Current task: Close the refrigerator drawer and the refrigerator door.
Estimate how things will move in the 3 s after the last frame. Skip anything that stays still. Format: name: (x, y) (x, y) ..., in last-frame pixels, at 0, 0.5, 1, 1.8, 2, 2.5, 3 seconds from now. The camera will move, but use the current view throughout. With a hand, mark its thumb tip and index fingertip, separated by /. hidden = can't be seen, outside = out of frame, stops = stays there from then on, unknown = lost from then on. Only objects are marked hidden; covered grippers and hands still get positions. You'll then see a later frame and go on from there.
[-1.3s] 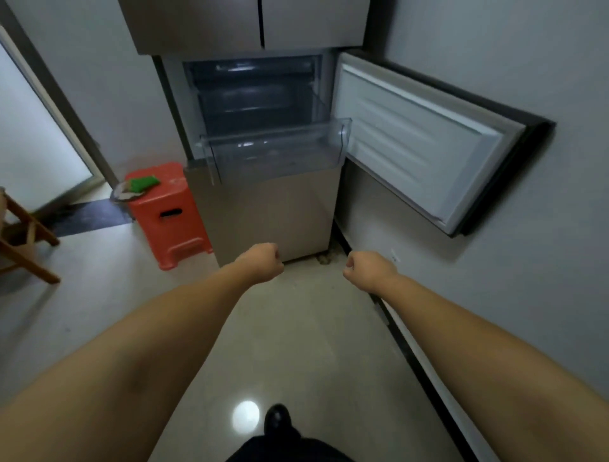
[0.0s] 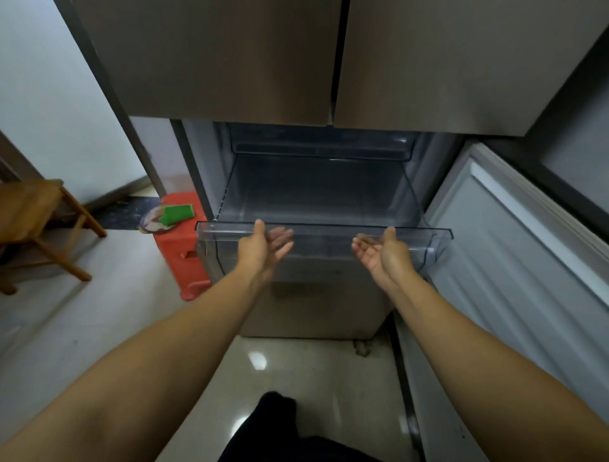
clear plastic refrigerator drawer: (322, 229) (320, 194) (318, 194) (308, 183) stops
refrigerator door with white lining: (523, 276) (523, 276) (523, 276) (563, 367) (562, 365) (463, 369) (350, 264)
left hand: (264, 226)/(280, 231) (274, 186)/(280, 176) (276, 176)/(280, 172) outside outside (497, 299)/(506, 257) (259, 238)/(289, 194)
right hand: (389, 229)/(369, 235) (362, 193)/(360, 183) (361, 175)/(352, 168) outside outside (552, 415)/(527, 363) (324, 268)/(326, 224)

